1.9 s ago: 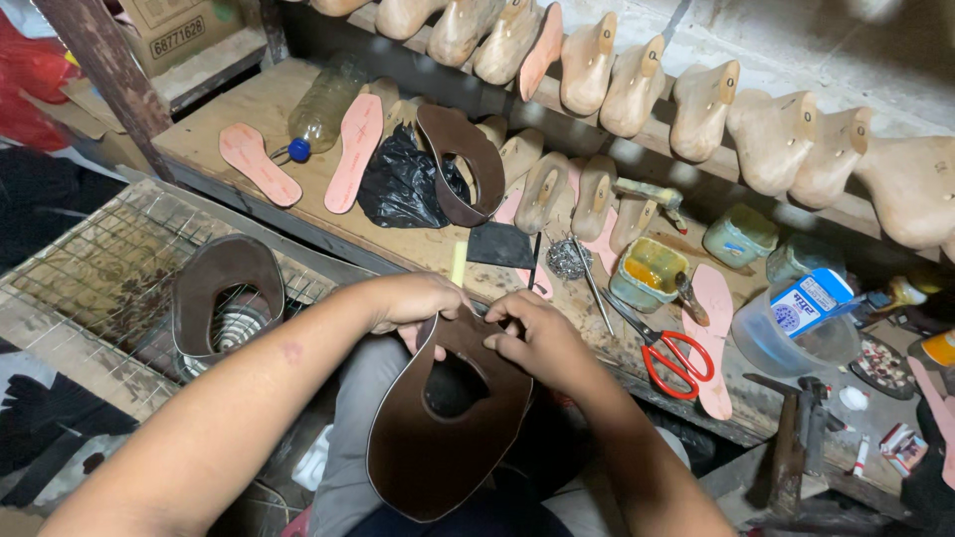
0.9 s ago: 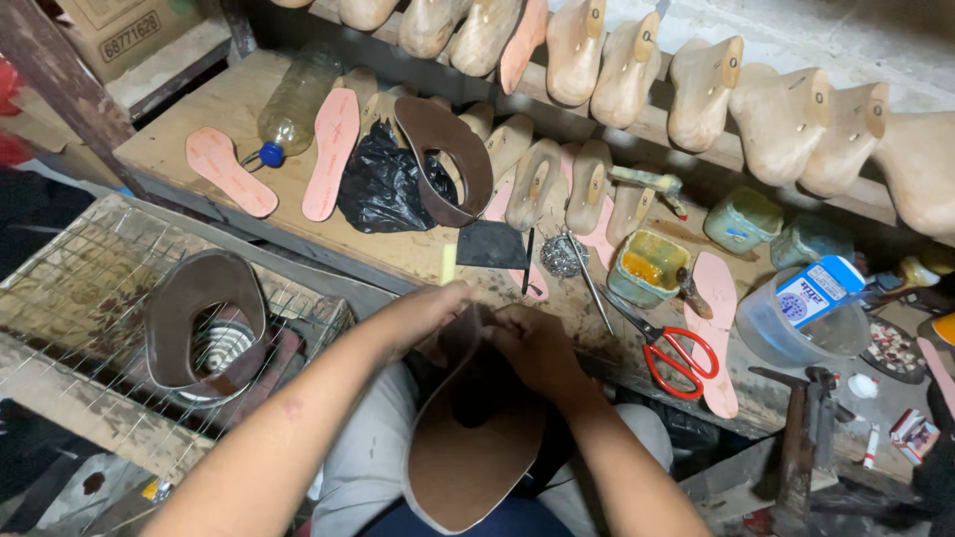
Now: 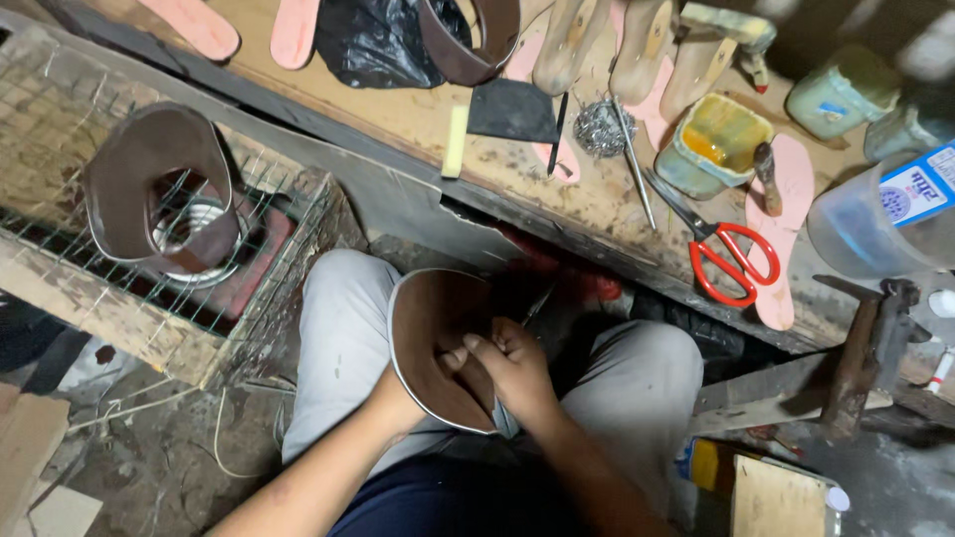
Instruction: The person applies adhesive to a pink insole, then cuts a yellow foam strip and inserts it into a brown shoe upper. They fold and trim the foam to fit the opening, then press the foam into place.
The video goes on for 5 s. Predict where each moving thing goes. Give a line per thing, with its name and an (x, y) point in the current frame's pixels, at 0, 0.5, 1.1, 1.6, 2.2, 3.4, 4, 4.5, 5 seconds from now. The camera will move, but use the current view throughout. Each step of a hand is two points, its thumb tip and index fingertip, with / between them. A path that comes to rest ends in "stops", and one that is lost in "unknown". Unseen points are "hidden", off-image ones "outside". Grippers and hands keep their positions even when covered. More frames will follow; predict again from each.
brown leather shoe upper: (443, 351) (452, 343) (555, 357) (542, 336) (560, 319) (532, 268) (501, 237) (505, 251) (535, 247)
left hand: (463, 347)/(468, 337) (457, 357)/(469, 381) (503, 363)/(503, 346) (483, 341)/(489, 328) (495, 357)/(500, 317) (496, 271)/(386, 126) (515, 20)/outside (539, 154)/(521, 27) (445, 158)/(432, 34)
right hand: (470, 339)/(487, 351) (500, 358)/(501, 352) (535, 375)/(535, 359) (531, 350)/(533, 334) (529, 348)/(524, 340) (537, 315)/(544, 296) (516, 276)/(521, 262) (525, 296)/(532, 282) (552, 289)/(559, 271)

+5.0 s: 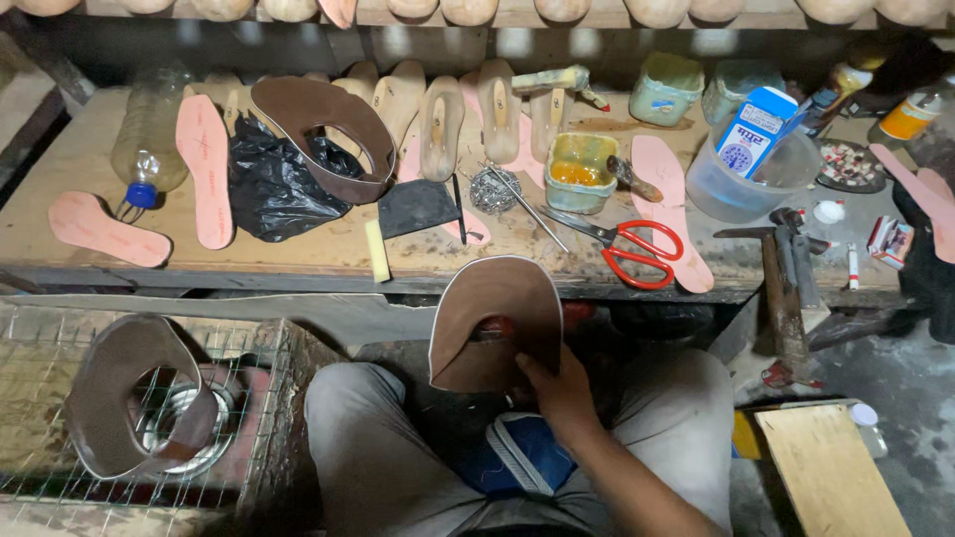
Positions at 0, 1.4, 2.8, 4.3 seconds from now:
brown leather shoe upper: (495, 325) (477, 462) (392, 493) (436, 466)
left hand: (322, 377)/(275, 316) (446, 398)/(450, 371) (382, 386)/(393, 390) (405, 397)/(403, 371)
right hand: (525, 356)/(526, 337) (465, 396)/(463, 373) (412, 401)/(414, 379) (419, 384)/(418, 374)

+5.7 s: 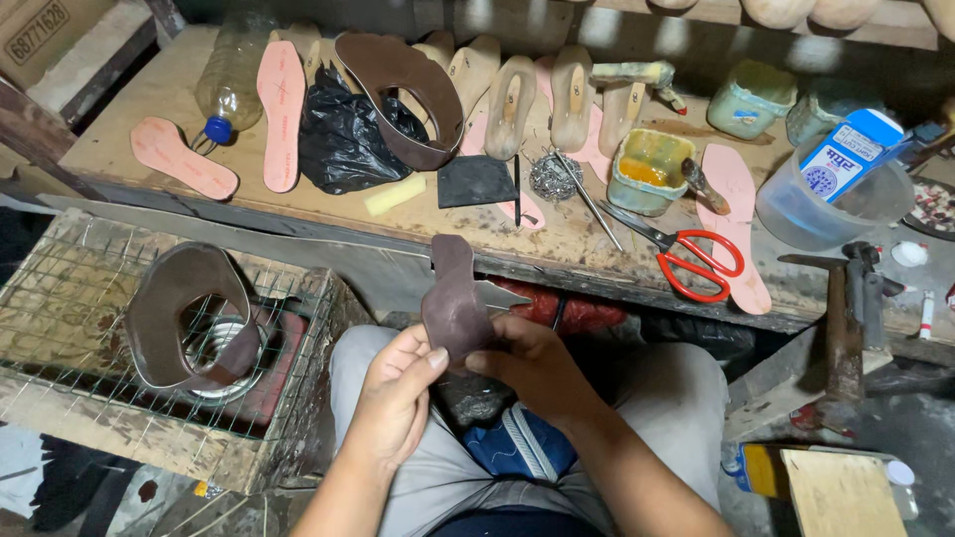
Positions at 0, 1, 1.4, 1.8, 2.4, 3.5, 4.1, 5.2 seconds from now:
brown leather shoe upper: (455, 306) (512, 285) (529, 281) (527, 247) (439, 346) (416, 414) (400, 281) (317, 356)
left hand: (448, 356)/(456, 326) (468, 337)/(499, 307) (476, 330)/(508, 298) (462, 315)/(505, 292) (480, 345)/(493, 321) (359, 328)/(365, 302) (420, 324)/(408, 275) (311, 389)/(333, 343)
right hand: (473, 363)/(467, 347) (593, 318)/(549, 280) (596, 350)/(554, 320) (593, 331)/(559, 336) (506, 346)/(507, 320) (428, 318)/(430, 308) (454, 281)/(437, 285) (350, 367)/(347, 357)

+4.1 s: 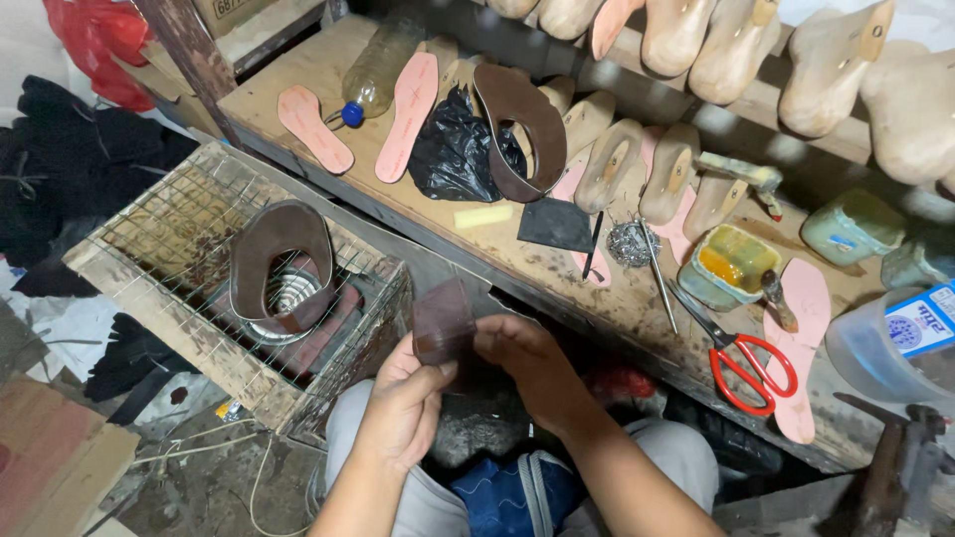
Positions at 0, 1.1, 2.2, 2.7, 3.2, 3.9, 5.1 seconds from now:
brown leather shoe upper: (445, 328) (365, 371) (369, 332) (374, 319) (413, 328) (401, 326) (404, 318)
red-handled scissors: (731, 351) (731, 351) (683, 347) (655, 389) (575, 369) (478, 413) (478, 416)
left hand: (449, 369)/(452, 326) (355, 397)/(380, 366) (365, 337)/(375, 293) (376, 318)/(382, 271) (415, 333)/(424, 284) (408, 326)/(406, 270) (410, 327)/(414, 273)
right hand: (487, 342)/(472, 339) (386, 387)/(386, 377) (687, 389)/(717, 367) (637, 405)/(649, 402) (543, 402)/(546, 376) (465, 424)/(456, 419) (483, 432)/(450, 431)

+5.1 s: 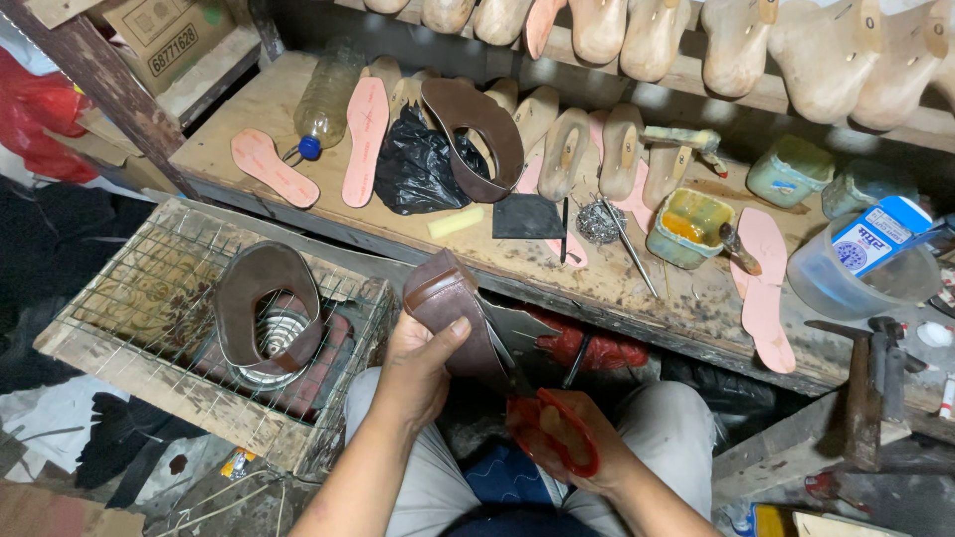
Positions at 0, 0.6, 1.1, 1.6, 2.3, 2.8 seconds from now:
red-handled scissors: (534, 403) (528, 400) (520, 404) stops
left hand: (466, 326)/(452, 276) (450, 324)/(458, 284) (448, 320)/(443, 276) (447, 322)/(446, 282) (428, 302)/(443, 268) (443, 320)/(447, 283)
right hand: (553, 412)/(514, 422) (544, 412)/(513, 419) (536, 418)/(506, 424) (525, 408)/(504, 426) (515, 423)/(502, 424) (515, 419)/(503, 416)

